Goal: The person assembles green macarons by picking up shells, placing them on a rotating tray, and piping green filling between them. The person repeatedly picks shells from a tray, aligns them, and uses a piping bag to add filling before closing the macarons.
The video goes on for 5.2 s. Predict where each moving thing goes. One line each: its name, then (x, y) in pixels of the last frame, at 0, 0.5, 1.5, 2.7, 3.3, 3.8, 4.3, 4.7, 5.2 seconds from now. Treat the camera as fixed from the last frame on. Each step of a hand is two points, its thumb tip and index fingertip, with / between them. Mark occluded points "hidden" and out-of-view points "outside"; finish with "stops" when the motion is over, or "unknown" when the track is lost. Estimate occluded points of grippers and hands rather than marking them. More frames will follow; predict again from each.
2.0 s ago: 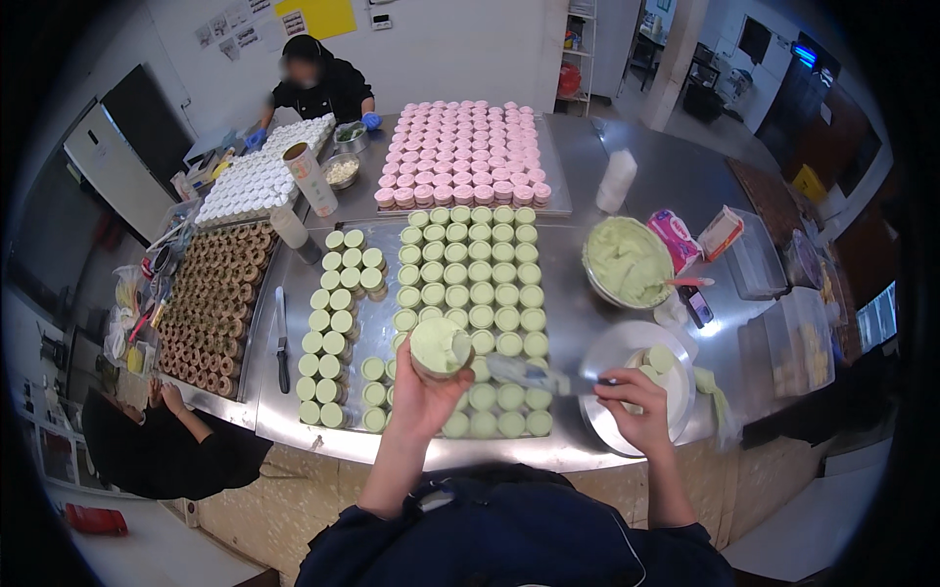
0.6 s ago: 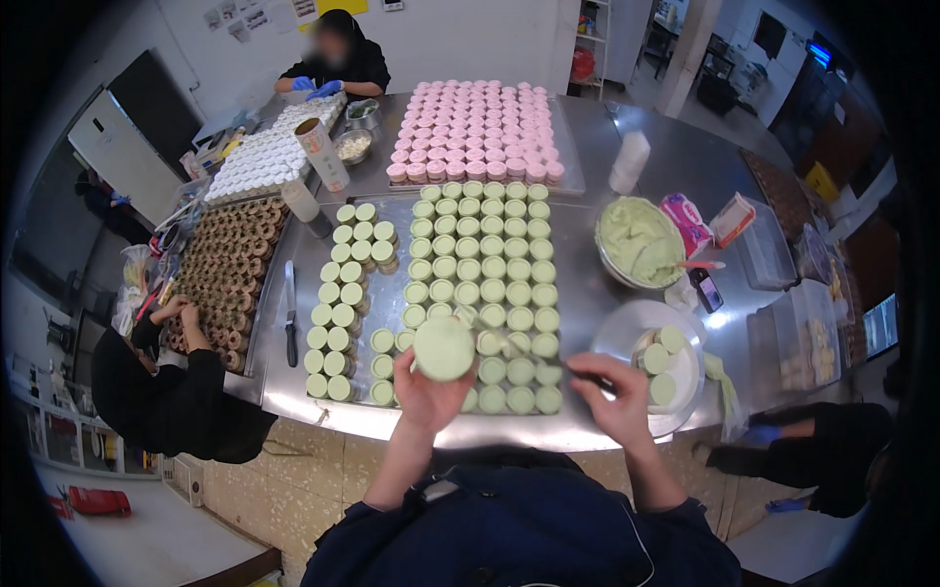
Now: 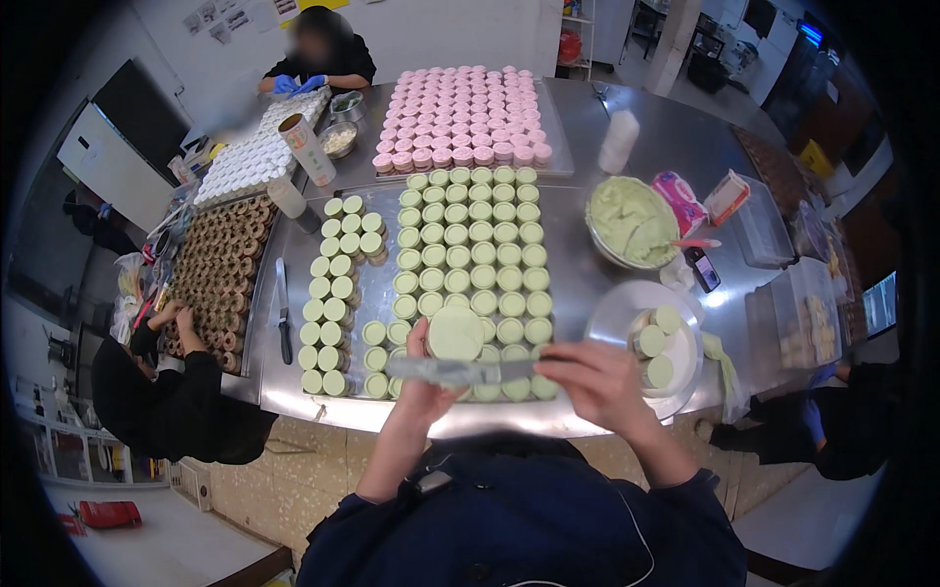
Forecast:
offset spatula with black handle: (492, 373) (575, 325) (713, 442) (737, 382) (717, 405) (723, 422) (716, 392) (674, 347) (511, 316)
green-topped dessert cup: (454, 336) (499, 315) (650, 348) (664, 346) stops
green-topped dessert cup: (408, 238) (408, 238) (408, 238) (408, 238) (413, 220) (411, 219) (358, 195) (308, 228) (368, 328)
left hand: (415, 319)/(460, 323) (489, 339)/(500, 297) (651, 364)/(672, 342) (398, 252)/(393, 239) (426, 235)/(396, 203) (423, 236)/(395, 201) (354, 200)/(338, 194) (284, 237)/(297, 233) (336, 333)/(365, 318)
right hand: (565, 374)/(545, 365) (586, 380)/(568, 346) (700, 459)/(707, 445) (727, 391)/(733, 385) (708, 414)/(716, 409) (712, 430)/(721, 425) (699, 407)/(709, 403) (659, 369)/(667, 360) (541, 356)/(542, 338)

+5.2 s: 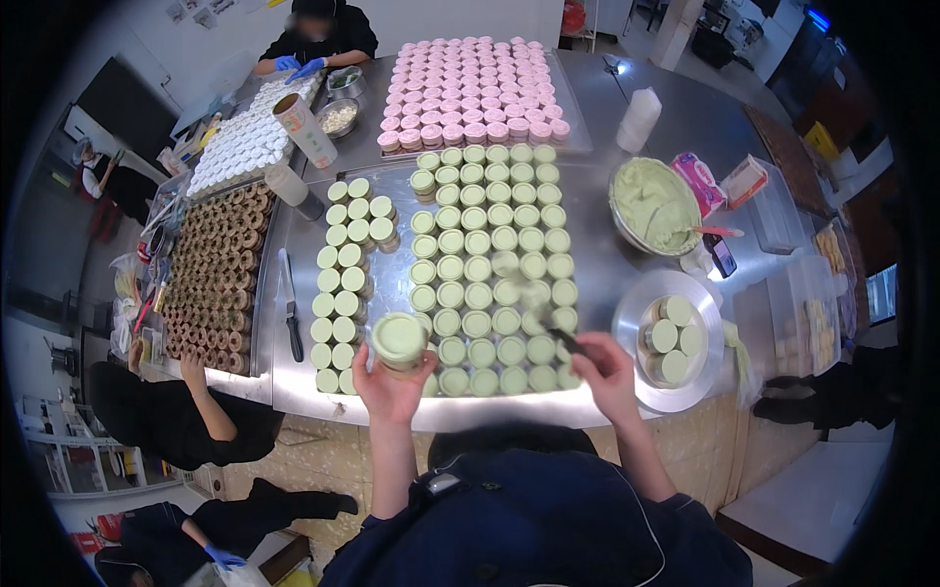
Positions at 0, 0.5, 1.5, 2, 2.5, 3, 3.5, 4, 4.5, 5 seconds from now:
offset spatula with black handle: (546, 316) (500, 376) (535, 324) (478, 360) (695, 275) (683, 255) (718, 307) (619, 312) (487, 358) (355, 283)
green-topped dessert cup: (398, 340) (451, 337) (436, 338) (441, 334) (439, 321) (485, 315) (520, 295) (533, 320) (415, 339) (271, 396)
left hand: (357, 341)/(388, 321) (406, 335)/(424, 320) (395, 338)/(424, 315) (394, 323)/(431, 308) (407, 311)/(437, 299) (453, 311)/(487, 299) (490, 295)/(528, 286) (506, 350)/(527, 301) (435, 361)/(384, 341) (276, 406)/(264, 397)
right hand: (578, 357)/(579, 339) (569, 375)/(554, 368) (575, 373)/(574, 353) (554, 367)/(536, 358) (700, 308)/(700, 286) (695, 282)/(695, 268) (732, 326)/(731, 315) (644, 346)/(638, 328) (529, 387)/(516, 376) (364, 278)/(363, 269)

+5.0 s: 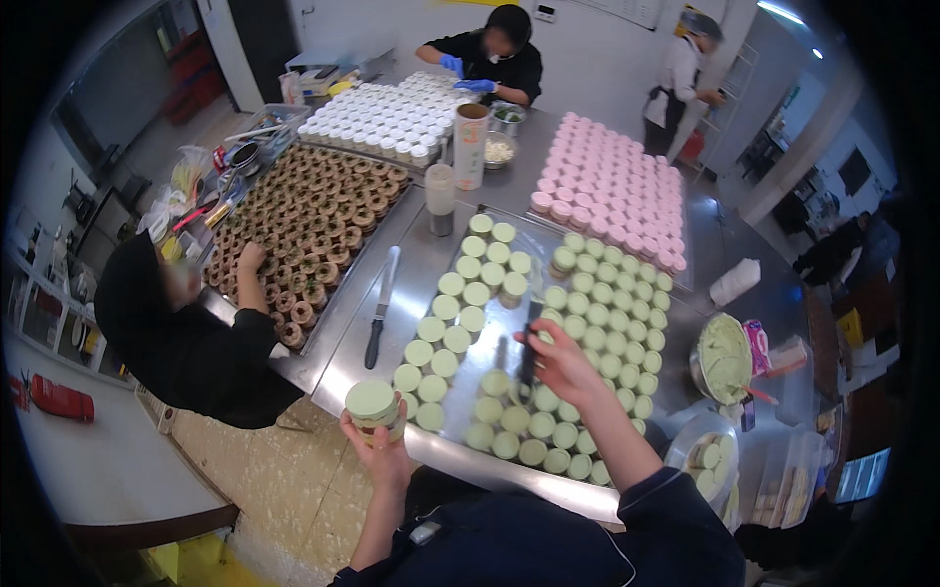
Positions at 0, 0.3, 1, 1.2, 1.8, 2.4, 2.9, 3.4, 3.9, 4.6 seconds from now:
offset spatula with black handle: (529, 340) (394, 314) stops
green-topped dessert cup: (373, 409) (312, 423) (285, 436) (294, 425) (312, 422) (483, 385) (608, 451) (635, 473) (676, 473) (753, 472)
green-topped dessert cup: (514, 286) (514, 286) (514, 286) (515, 286) (521, 287) (712, 449) (742, 464) (730, 453) stops
left hand: (383, 426)/(350, 403) (315, 434)/(293, 422) (281, 443)/(283, 420) (284, 435)/(292, 410) (304, 427)/(312, 408) (475, 398)/(468, 358) (596, 467)/(595, 426) (629, 488)/(624, 451) (667, 490)/(668, 450) (687, 455)/(692, 430)
right hand: (533, 338)/(531, 328) (388, 328)/(389, 320) (405, 316)/(400, 302) (490, 290)/(493, 271) (505, 287)/(543, 277) (701, 447)/(735, 454) (727, 473)/(761, 447) (715, 466)/(739, 423) (720, 471)/(750, 428) (735, 479)/(748, 462)

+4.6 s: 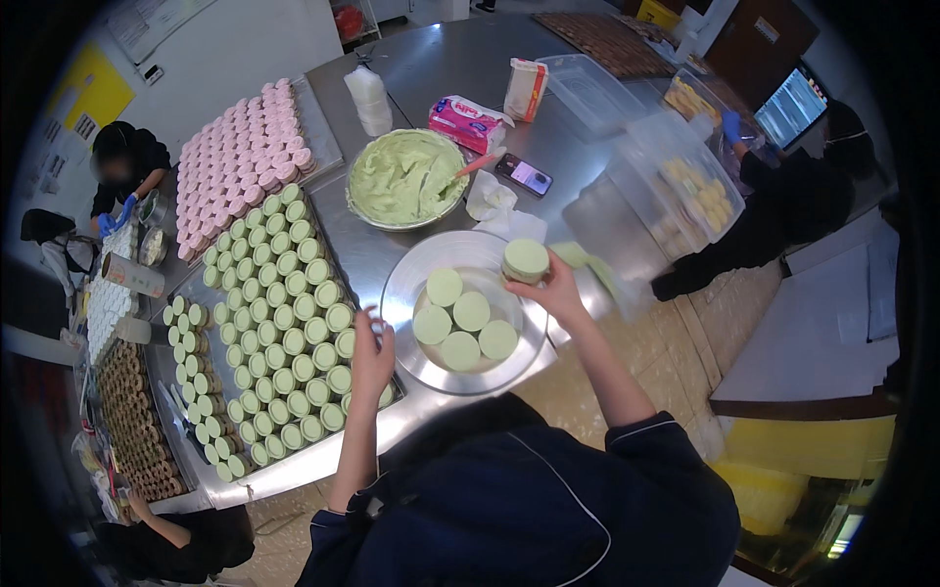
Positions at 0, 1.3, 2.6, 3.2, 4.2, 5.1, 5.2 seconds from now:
green-topped dessert cup: (526, 261) (476, 277) (501, 289) stops
green-topped dessert cup: (197, 314) (197, 314) (207, 315) (279, 381) (486, 348) (498, 323) (498, 323)
left hand: (397, 330)/(379, 302) (438, 352)/(423, 325) (218, 326)/(204, 305) (301, 401)/(280, 350) (411, 338)/(400, 308) (438, 342)/(418, 316) (436, 342)/(417, 317)
right hand: (507, 290)/(517, 250) (488, 297)/(460, 233) (658, 414)/(678, 393) (341, 427)/(335, 381) (467, 353)/(497, 332) (504, 352)/(520, 324) (518, 370)/(525, 345)

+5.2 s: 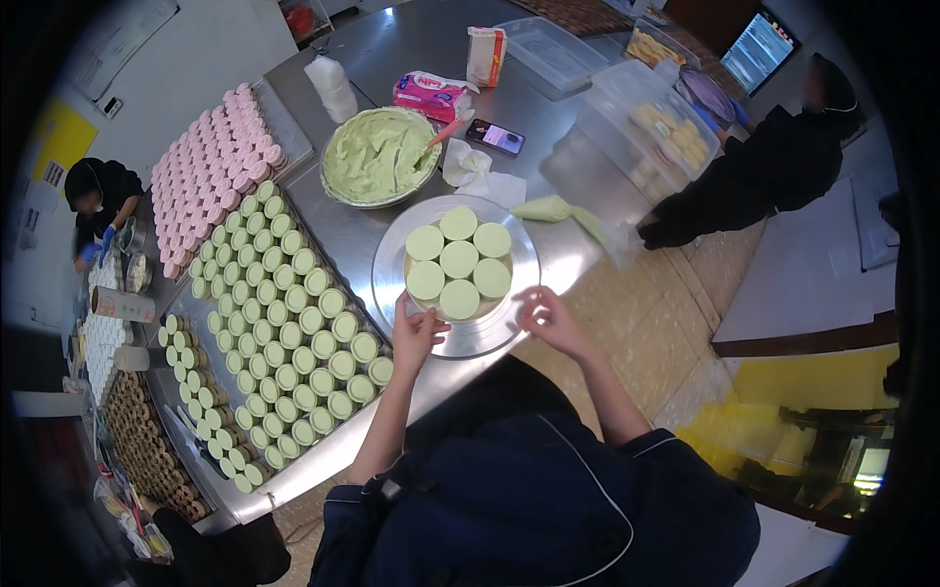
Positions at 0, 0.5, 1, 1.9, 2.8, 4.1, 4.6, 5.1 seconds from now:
piping bag of green cream: (566, 213) (566, 213) (566, 213) (556, 221) (597, 230) (645, 163) (576, 171) (539, 197)
left hand: (432, 311)/(409, 291) (427, 310)/(408, 289) (418, 314)/(399, 294) (438, 390)/(424, 389) (525, 253)/(524, 259) (549, 326)/(543, 322) (463, 338)/(454, 337) (468, 323)/(432, 328)
right hand: (518, 327)/(521, 301) (563, 421)/(560, 395) (568, 304)/(568, 298) (553, 225)/(544, 228) (599, 244)/(585, 243) (653, 157)/(647, 164) (592, 126)/(595, 146) (553, 141)/(555, 165)

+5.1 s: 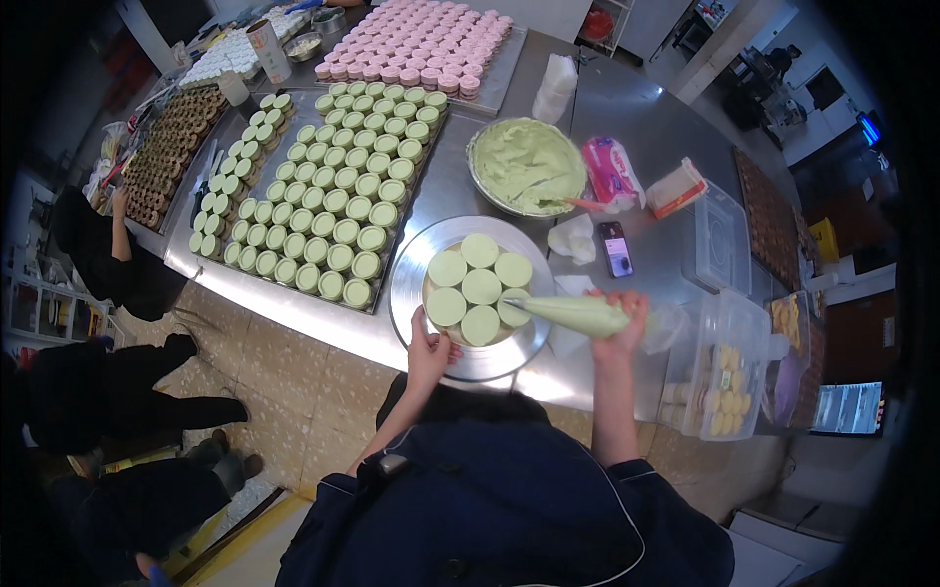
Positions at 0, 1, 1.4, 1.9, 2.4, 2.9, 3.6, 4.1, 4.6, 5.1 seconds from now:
piping bag of green cream: (585, 314) (558, 309) (557, 310) (556, 311) (556, 309) (556, 306) (557, 309) (561, 312) (590, 317) (599, 335)
green-topped dessert cup: (480, 286) (480, 286) (480, 286) (480, 286) (480, 286) (480, 286) (480, 286) (480, 286) (480, 286) (474, 323)
round gold cake board: (476, 295) (475, 294) (475, 294) (475, 294) (475, 294) (475, 294) (475, 294) (475, 294) (474, 294) (468, 327)
left hand: (445, 334)/(421, 309) (412, 362)/(398, 345) (424, 373)/(426, 369) (383, 339)/(379, 327) (391, 344)/(393, 336) (396, 350)/(399, 346) (377, 335)/(379, 324) (379, 337)/(380, 326) (439, 347)/(418, 312) (434, 364)/(412, 327)
right hand: (644, 294)/(624, 309) (622, 275)/(594, 301) (620, 275)/(593, 300) (616, 275)/(593, 301) (619, 273)/(592, 300) (616, 270)/(589, 297) (619, 273)/(592, 299) (627, 278)/(598, 304) (660, 301)/(631, 319) (660, 323)/(640, 338)

